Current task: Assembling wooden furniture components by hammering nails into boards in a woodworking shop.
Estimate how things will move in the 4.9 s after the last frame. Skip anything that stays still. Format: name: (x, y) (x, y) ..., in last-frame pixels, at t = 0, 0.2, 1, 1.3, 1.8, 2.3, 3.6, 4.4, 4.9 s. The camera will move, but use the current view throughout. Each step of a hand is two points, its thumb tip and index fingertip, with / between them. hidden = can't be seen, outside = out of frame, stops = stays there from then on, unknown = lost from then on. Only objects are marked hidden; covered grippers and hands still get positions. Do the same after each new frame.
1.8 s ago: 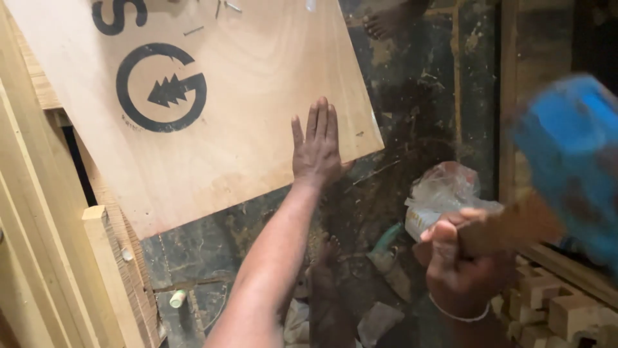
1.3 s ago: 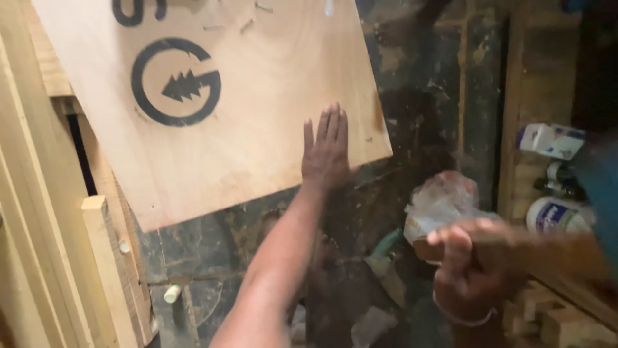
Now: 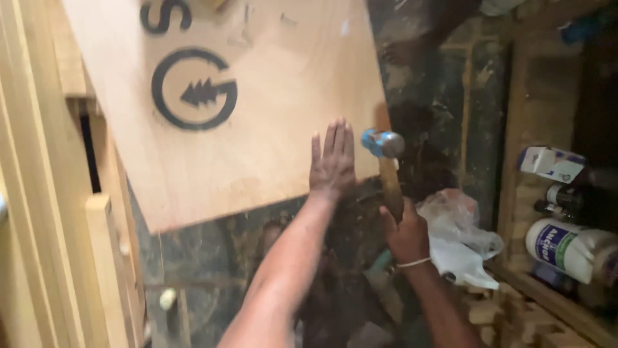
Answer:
blue-headed hammer with wooden handle: (387, 166) (490, 188) (400, 170) (545, 256) (547, 258) (551, 266) (387, 147) (401, 155) (401, 162)
left hand: (367, 179)/(345, 126) (367, 175)/(345, 124) (366, 177)/(346, 124) (367, 178)/(345, 125) (365, 180)/(347, 125) (362, 177)/(343, 125) (155, 23)/(149, 4) outside outside
right hand: (383, 210)/(400, 201) (415, 225)/(433, 218) (388, 208)/(406, 202) (455, 219)/(465, 208) (410, 212)/(419, 207) (442, 235)/(458, 236) (416, 200)/(430, 196) (432, 191)/(446, 188) (438, 189)/(442, 203)

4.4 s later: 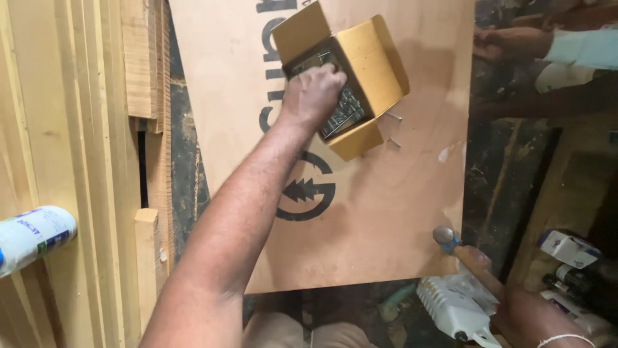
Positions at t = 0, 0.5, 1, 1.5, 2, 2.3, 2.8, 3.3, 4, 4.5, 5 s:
blue-headed hammer with wooden handle: (468, 258) (463, 257) (456, 255) (385, 215) (291, 160) (294, 163) (287, 156) (208, 18) (271, 112) (303, 112) (300, 113)
steel nail: hidden hidden (313, 102) (160, 35) (190, 12) (190, 11) (187, 8) (184, 5) (127, 15) (85, 104) (62, 151)
left hand: (329, 76)/(335, 78) (350, 95)/(350, 96) (307, 87)/(313, 85) (148, 29)/(151, 31) (174, 6)/(176, 9) (178, 6)/(181, 6) (157, 5)/(161, 8) (160, 0)/outside (106, 13)/(121, 17) (51, 117)/(56, 117) (100, 140)/(100, 139)
right hand: (498, 307)/(507, 303) (495, 295)/(495, 306) (474, 311)/(490, 299) unknown

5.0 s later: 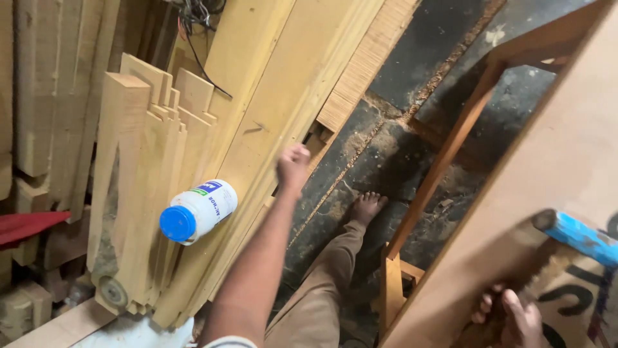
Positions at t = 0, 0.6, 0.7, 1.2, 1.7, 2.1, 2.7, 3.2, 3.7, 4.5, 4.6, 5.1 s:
blue-headed hammer with wooden handle: (558, 265) (536, 252) (545, 250) (575, 240) (567, 244) (547, 236) (547, 248) (530, 249) (532, 247) (545, 248) stops
steel nail: hidden hidden hidden hidden hidden hidden (494, 111) hidden hidden hidden (495, 129) (574, 103)
left hand: (305, 151)/(303, 149) (575, 255)/(571, 239) (604, 275)/(601, 261) outside outside outside (485, 108)/(478, 100) (500, 107)/(490, 86) (500, 107)/(505, 90) (443, 166)/(449, 169) (485, 138)/(488, 138) (571, 105)/(568, 99)
right hand: (510, 293)/(499, 289) (491, 278)/(480, 282) (493, 276)/(485, 271) (611, 320)/(604, 308) (565, 294)/(562, 292) (509, 265)/(511, 270) (500, 272)/(497, 273) (493, 272)/(490, 273) (495, 273)/(493, 273) (498, 272)/(494, 276) stops

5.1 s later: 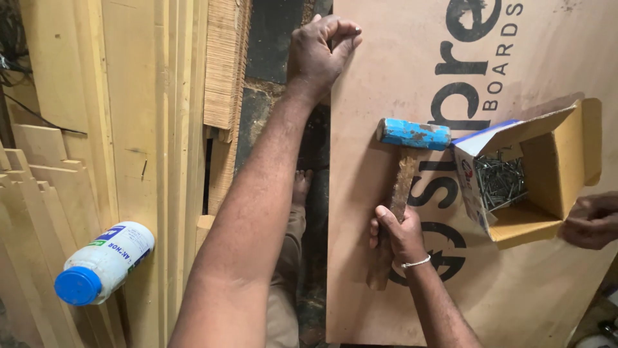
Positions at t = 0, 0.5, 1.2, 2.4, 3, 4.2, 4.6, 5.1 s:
blue-headed hammer with wooden handle: (407, 169) (429, 127) (401, 79) (423, 45) (523, 81) (441, 51) (421, 66) (416, 101)
steel nail: (355, 35) (362, 39) (364, 41) (359, 50) stops
left hand: (358, 37)/(354, 33) (364, 38)/(358, 35) (369, 40)/(363, 38) (344, 70)/(337, 81) (345, 74)/(340, 88) (341, 70)/(326, 70) (340, 72)/(325, 69) (334, 61)/(334, 60)
right hand: (379, 208)/(381, 214) (404, 189)/(415, 182) (403, 136)/(424, 126) (405, 119)/(422, 104) (417, 132)/(439, 117) (409, 119)/(427, 110) (404, 125)/(423, 117) (395, 147)/(409, 148)

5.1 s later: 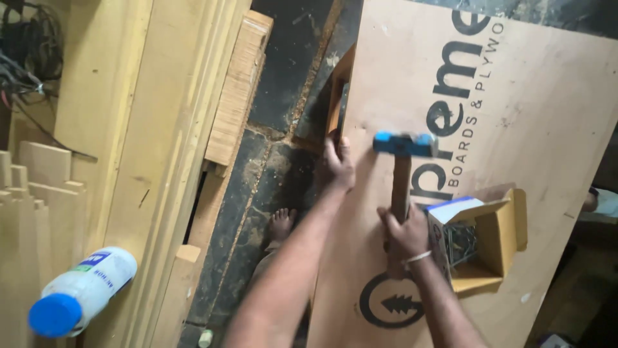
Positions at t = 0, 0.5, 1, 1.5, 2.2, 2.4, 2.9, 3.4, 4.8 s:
blue-headed hammer with wooden handle: (401, 174) (414, 187) (396, 184) (368, 247) (365, 238) (373, 246) (375, 246) (379, 248) (372, 262)
steel nail: hidden hidden hidden hidden hidden (299, 206) (314, 210) (321, 215) (329, 241)
left hand: (341, 135)/(338, 131) (356, 142)/(367, 138) (324, 157)/(322, 153) (471, 235)/(469, 237) (368, 226)/(370, 221) (295, 200)/(290, 200) (315, 214)/(306, 205) (319, 219)/(311, 210) (322, 236)/(316, 240)
right hand: (382, 208)/(393, 210) (386, 219)/(394, 221) (380, 225)/(387, 220) (380, 295)/(375, 276) (355, 278)/(362, 269) (358, 283)/(364, 270) (356, 281)/(362, 278) (359, 282)/(364, 279) (356, 295)/(370, 286)

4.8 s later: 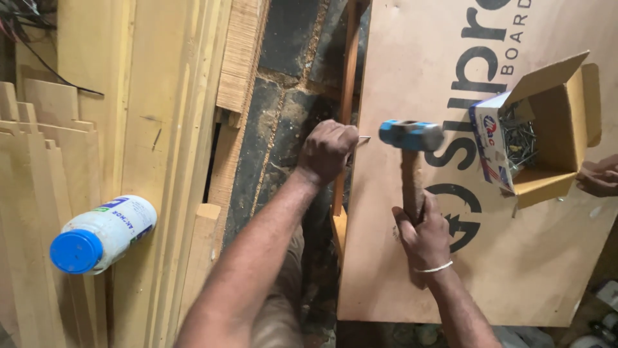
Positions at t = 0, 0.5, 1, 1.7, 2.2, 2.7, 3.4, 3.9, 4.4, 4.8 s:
blue-headed hammer with wooden handle: (411, 169) (429, 183) (430, 181) (424, 135) (439, 141) (451, 177) (450, 223) (437, 220) (457, 163) (423, 135)
steel nail: (363, 138) (376, 97) (379, 101) (382, 106) (393, 100) (405, 93) (410, 87) (386, 99) stops
left hand: (355, 132)/(349, 137) (377, 99)/(381, 91) (381, 103)/(380, 95) (382, 104)/(375, 105) (380, 106)/(379, 108) (376, 110)/(378, 107) (415, 93)/(404, 80) (390, 101)/(384, 96) (392, 103)/(383, 101) (395, 107)/(384, 101)
right hand: (396, 208)/(411, 196) (403, 217)/(408, 205) (405, 218)/(410, 205) (418, 184)/(437, 161) (428, 188)/(446, 168) (450, 221)/(465, 195) (454, 259)/(474, 240) (427, 265)/(418, 252) (437, 223)/(449, 201) (425, 185)/(442, 164)

